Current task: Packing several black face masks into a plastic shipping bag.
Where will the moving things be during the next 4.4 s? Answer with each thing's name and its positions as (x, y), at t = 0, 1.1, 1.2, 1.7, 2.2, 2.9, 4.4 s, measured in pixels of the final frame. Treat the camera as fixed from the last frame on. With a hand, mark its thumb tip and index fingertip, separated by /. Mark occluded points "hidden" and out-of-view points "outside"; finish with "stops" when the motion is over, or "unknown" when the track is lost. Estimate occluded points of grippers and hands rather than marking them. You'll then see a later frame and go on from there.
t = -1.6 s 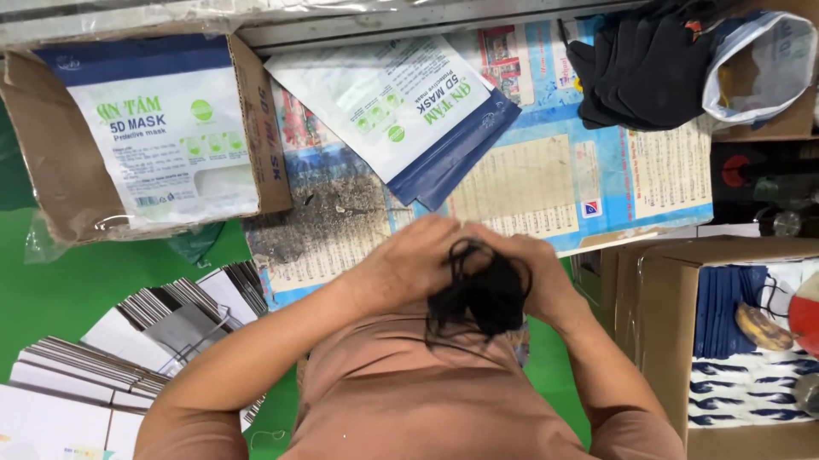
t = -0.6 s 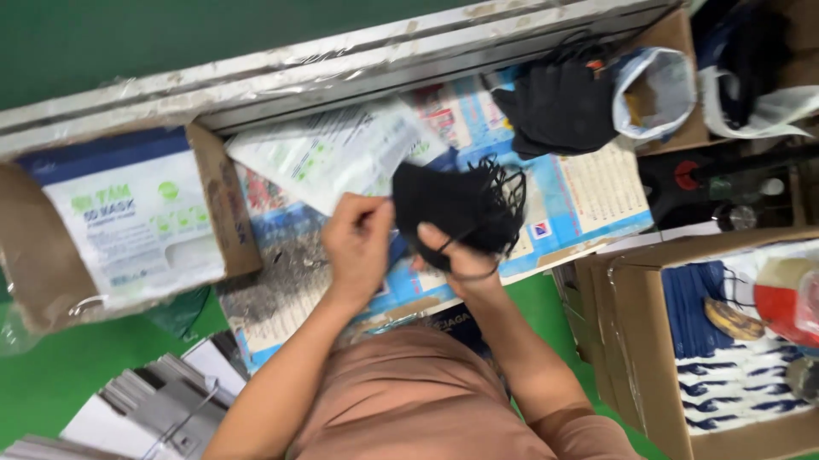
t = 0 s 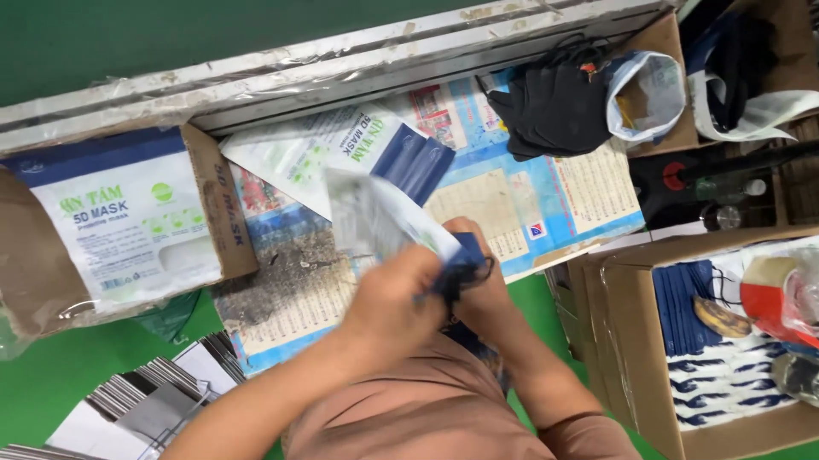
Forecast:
white and blue plastic mask bag: (397, 230) (410, 307) (421, 309) (420, 297) (406, 291) (411, 276) hidden
left hand: (439, 297)/(435, 277) (440, 288)/(428, 281) (441, 285)/(422, 288) (440, 282)/(431, 276) (423, 278)/(418, 270) (401, 249)/(395, 242) (323, 208)/(315, 203)
right hand: (429, 281)/(441, 240) (443, 288)/(443, 283) (441, 288)/(443, 286) (446, 298)/(448, 293) (453, 292)/(452, 288) (489, 270)/(491, 273) outside

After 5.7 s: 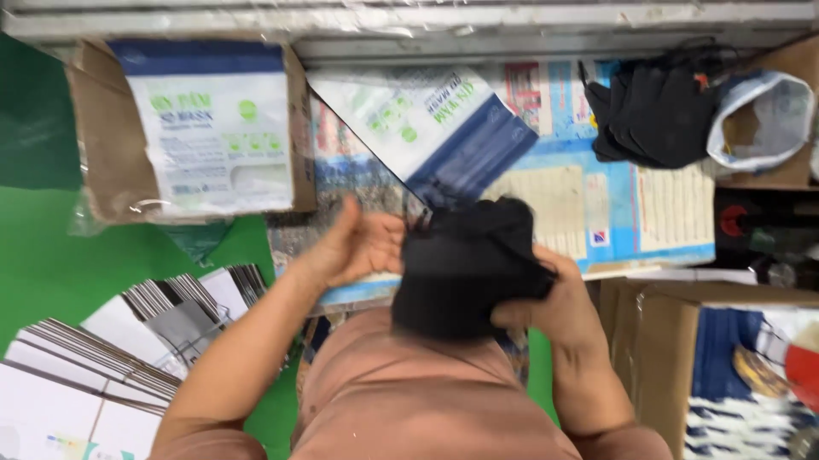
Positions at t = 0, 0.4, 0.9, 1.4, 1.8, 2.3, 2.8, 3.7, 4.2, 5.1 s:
stack of black face masks: (467, 268) (455, 256) (463, 290) (581, 186) (557, 183) (541, 176) (573, 225) hidden hidden hidden
white and blue plastic mask bag: (425, 130) (425, 130) (425, 130) (431, 116) (422, 117) (434, 114) (469, 150) (498, 287) (503, 281) (513, 262)
left hand: (348, 205)/(421, 227) (436, 268)/(446, 226) (441, 285)/(463, 255) (457, 173)/(467, 144) (444, 160)/(447, 151) (480, 179)/(480, 170) (521, 238)/(515, 220) (560, 282)/(559, 259) (559, 287)/(551, 278) (541, 256)/(521, 241)
right hand: (488, 299)/(495, 244) (475, 266)/(475, 223) (463, 282)/(468, 232) (529, 216)/(522, 194) (520, 198)/(516, 182) (509, 193)/(508, 170) (518, 235)/(514, 211) (559, 285)/(562, 264) (545, 287)/(546, 283) (564, 291)/(565, 283)

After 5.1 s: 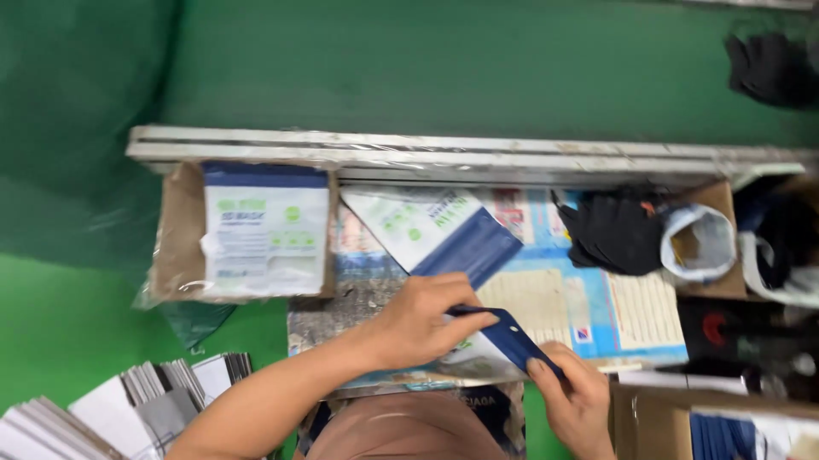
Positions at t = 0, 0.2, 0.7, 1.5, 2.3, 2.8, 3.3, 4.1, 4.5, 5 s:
white and blue plastic mask bag: (484, 348) (469, 330) (345, 148) hidden hidden hidden hidden hidden hidden hidden
stack of black face masks: (772, 70) (772, 70) (772, 70) (772, 70) (772, 70) (772, 70) (680, 10) (451, 264) (411, 315) (427, 309)
left hand: (487, 319)/(473, 310) (472, 305)/(462, 292) (271, 138)/(278, 125) (476, 335)/(473, 333) (482, 337)/(478, 335) (477, 333)/(473, 333) (472, 327)/(471, 326) (431, 290)/(430, 263) (416, 331)/(403, 269) (363, 301)/(414, 311)
right hand: (523, 364)/(523, 357) (535, 353)/(533, 343) (577, 308)/(565, 297) (526, 111)/(536, 94) (523, 109)/(548, 81) (515, 107)/(538, 64) (637, 67)/(670, 34) (484, 309)/(487, 263) (434, 333)/(432, 292) (442, 357)/(450, 327)

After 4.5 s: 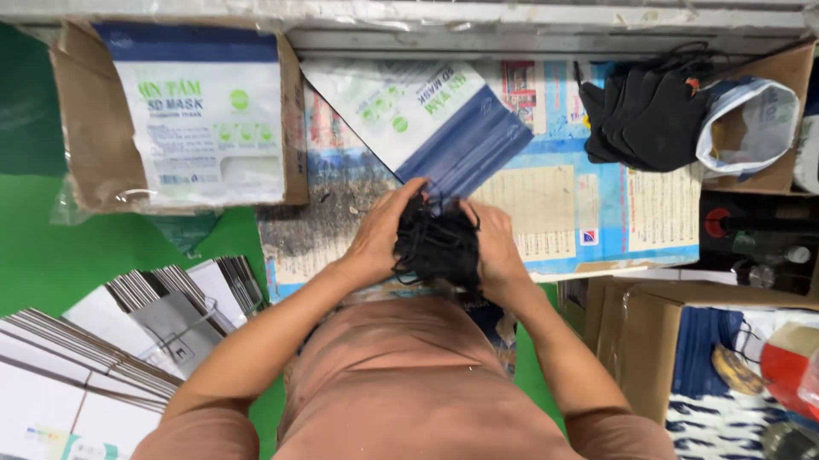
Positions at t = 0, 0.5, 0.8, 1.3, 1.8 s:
stack of black face masks: (438, 243) (458, 239) (432, 261) (453, 292) (499, 230)
left hand: (434, 249)/(423, 178) (378, 221)/(435, 230) (423, 261)/(441, 230) (436, 292)/(460, 256) (448, 206)/(456, 184)
right hand: (454, 250)/(455, 206) (465, 280)/(476, 249) (452, 268)/(459, 226) (458, 276)/(453, 243) (490, 241)/(490, 204)

